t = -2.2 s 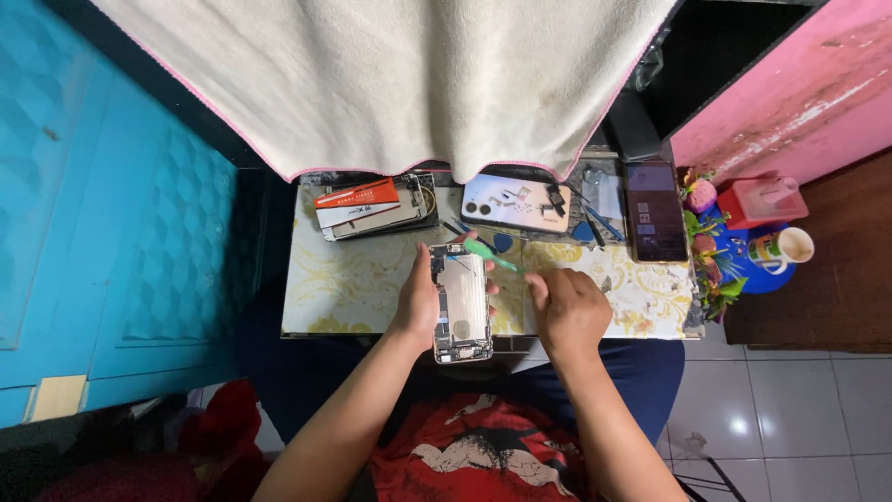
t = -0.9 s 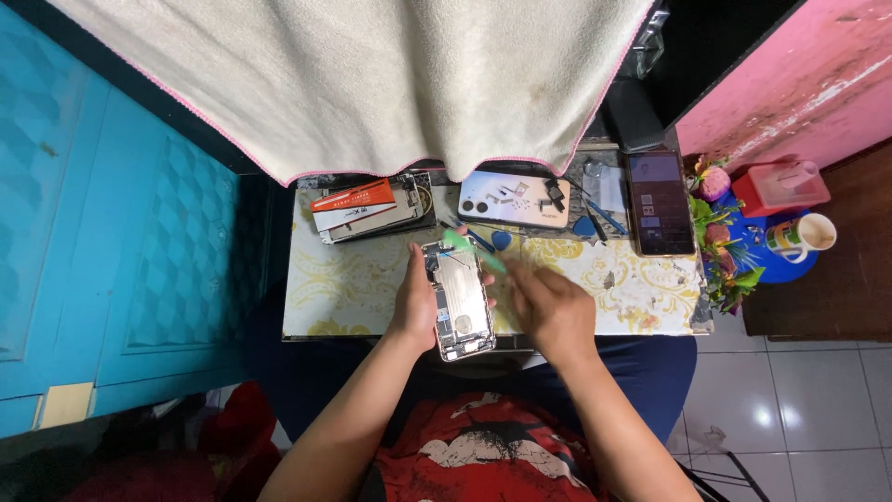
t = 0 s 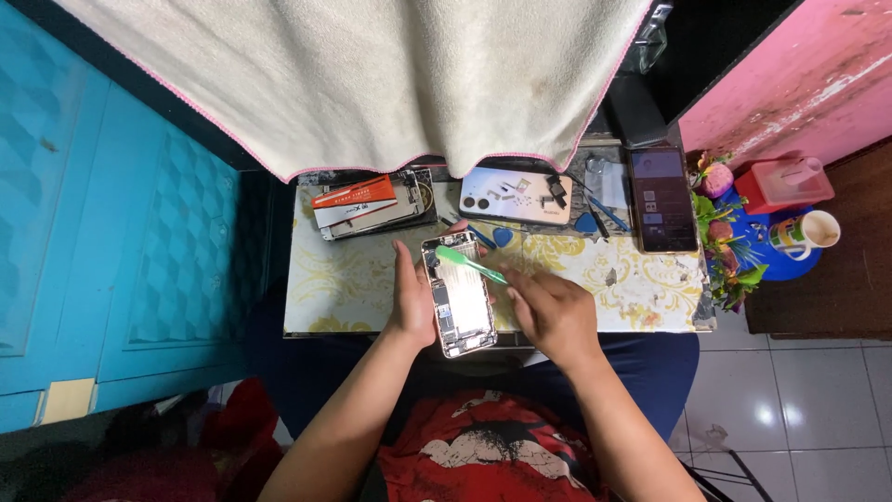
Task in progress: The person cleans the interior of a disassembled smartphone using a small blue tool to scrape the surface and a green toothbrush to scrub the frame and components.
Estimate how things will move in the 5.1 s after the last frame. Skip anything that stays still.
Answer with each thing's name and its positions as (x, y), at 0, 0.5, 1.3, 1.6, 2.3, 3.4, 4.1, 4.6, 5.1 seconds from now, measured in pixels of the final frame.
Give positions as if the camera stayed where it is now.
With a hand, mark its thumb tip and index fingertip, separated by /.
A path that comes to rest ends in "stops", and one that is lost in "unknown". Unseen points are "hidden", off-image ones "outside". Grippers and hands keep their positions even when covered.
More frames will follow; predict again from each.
green toothbrush: (495, 276) (501, 278) (532, 252) (505, 282) (537, 258) (531, 254) (518, 257) stops
right hand: (511, 290)/(505, 277) (512, 289)/(508, 275) (549, 269)/(540, 261) (535, 277)/(537, 293) (557, 265)/(554, 275) (544, 263)/(548, 269) (535, 268)/(535, 266) (522, 277)/(527, 273) (522, 271)/(526, 273)

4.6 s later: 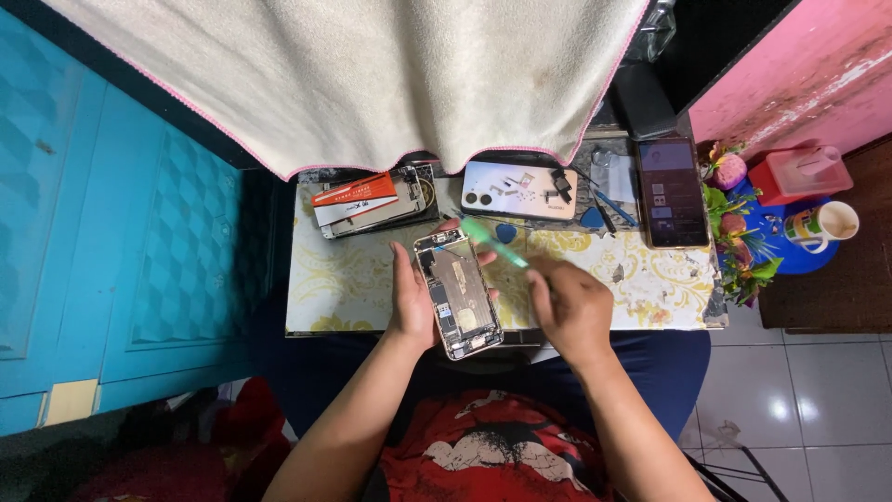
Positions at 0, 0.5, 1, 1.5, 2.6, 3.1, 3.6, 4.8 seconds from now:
green toothbrush: (513, 258) (515, 252) (506, 257) (485, 262) (485, 282) (494, 274) stops
left hand: (391, 243)/(456, 221) (390, 241)/(456, 219) (395, 241)/(456, 221) (400, 241)/(464, 219) (391, 243)/(470, 222) (386, 245)/(460, 220) (385, 245)/(452, 221) (436, 259)/(435, 222)
right hand: (524, 274)/(529, 270) (523, 268)/(528, 270) (522, 269)/(522, 262) (506, 271)/(503, 262) (504, 284)/(508, 286) (511, 277)/(513, 271) (514, 278)/(513, 277) (521, 276)/(514, 274)

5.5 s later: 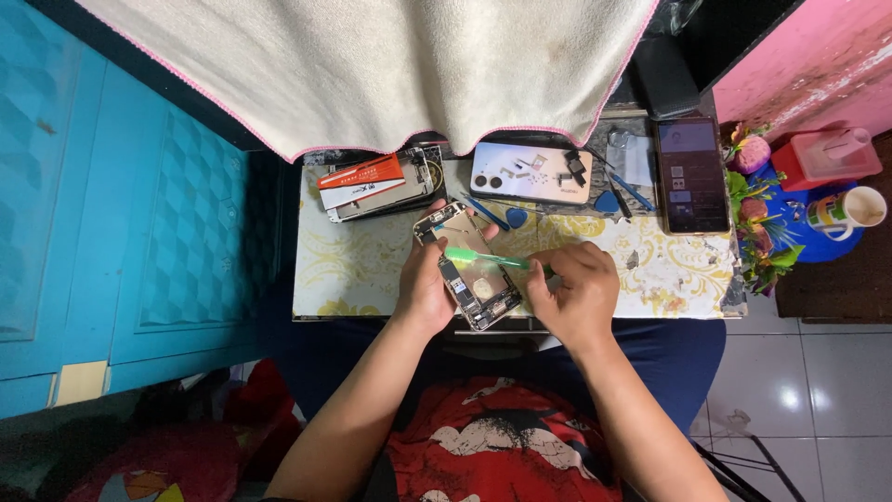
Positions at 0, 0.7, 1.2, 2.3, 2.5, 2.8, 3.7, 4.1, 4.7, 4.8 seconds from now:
green toothbrush: (507, 262) (509, 259) (500, 262) (504, 240) (517, 228) (494, 243) (522, 228) (518, 231) (515, 225) (525, 220)
left hand: (448, 242)/(442, 205) (446, 240)/(442, 203) (446, 239)/(443, 203) (443, 238)/(459, 208) (413, 224)/(462, 205) (408, 228)/(464, 209) (403, 227)/(464, 212) (400, 226)/(461, 207) stops
right hand: (534, 257)/(532, 267) (535, 257)/(536, 262) (527, 256)/(527, 260) (525, 248)/(525, 246) (537, 240)/(537, 233) (516, 252)/(515, 243) (542, 240)/(540, 230) stops

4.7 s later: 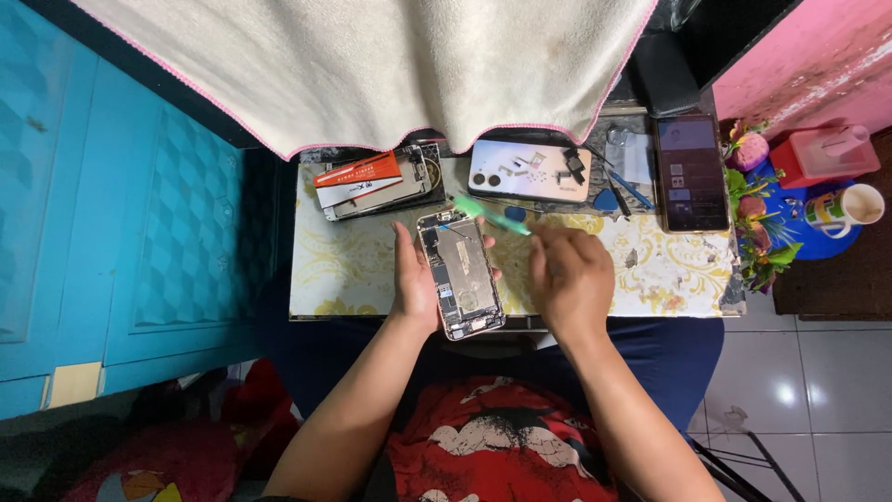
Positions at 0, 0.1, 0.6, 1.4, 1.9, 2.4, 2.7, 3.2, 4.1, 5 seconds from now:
opened smartphone chassis: (460, 275) (459, 274) (460, 277) (461, 284) (458, 280) (428, 259) (425, 276) (415, 285) (398, 281) (411, 308)
green toothbrush: (513, 226) (523, 220) (516, 235) (511, 222) (534, 218) (532, 244) (513, 267) (496, 280) (514, 280) (512, 248)
left hand: (396, 223)/(461, 206) (394, 223)/(462, 206) (400, 228)/(461, 212) (424, 227)/(472, 214) (419, 229)/(468, 216) (406, 306)/(448, 216) (438, 341)/(444, 225) (417, 331)/(431, 238) (330, 309)/(413, 220) (320, 278)/(439, 245)
right hand: (536, 238)/(534, 235) (542, 236)/(540, 234) (544, 243)/(537, 236) (519, 204)/(531, 213) (550, 204)/(560, 215) (550, 264)/(543, 261) (535, 284)/(521, 263) (510, 307)/(502, 279) (524, 303)/(515, 280) (533, 259)/(530, 247)

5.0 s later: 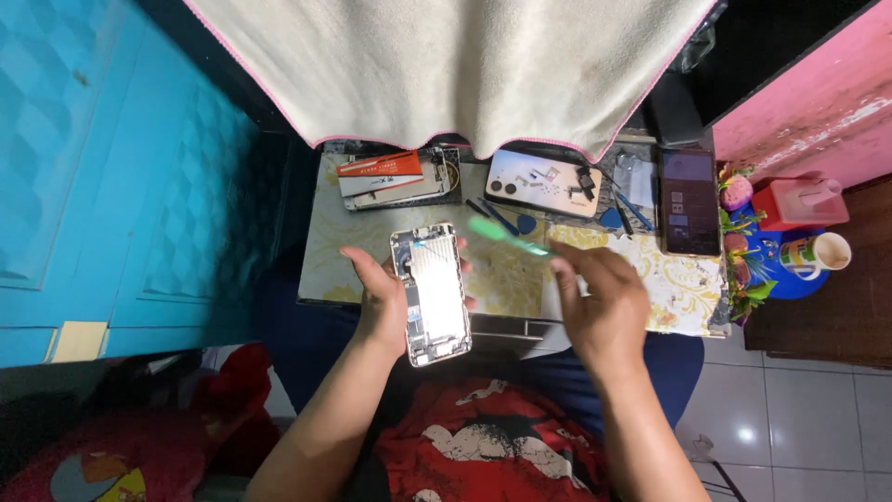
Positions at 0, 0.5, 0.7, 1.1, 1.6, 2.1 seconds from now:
opened smartphone chassis: (431, 294) (437, 292) (431, 283) (431, 283) (423, 279) (417, 272)
green toothbrush: (531, 248) (464, 289) (477, 285) (470, 290) (492, 277) (582, 266)
left hand: (349, 256)/(461, 239) (340, 261)/(445, 212) (330, 251)/(428, 203) (326, 251)/(420, 199) (324, 246)/(403, 202) (390, 222)/(387, 212)
right hand: (550, 259)/(548, 248) (490, 295)/(489, 285) (498, 300)/(497, 293) (494, 300)/(489, 289) (515, 286)/(513, 277) (598, 277)/(598, 260)

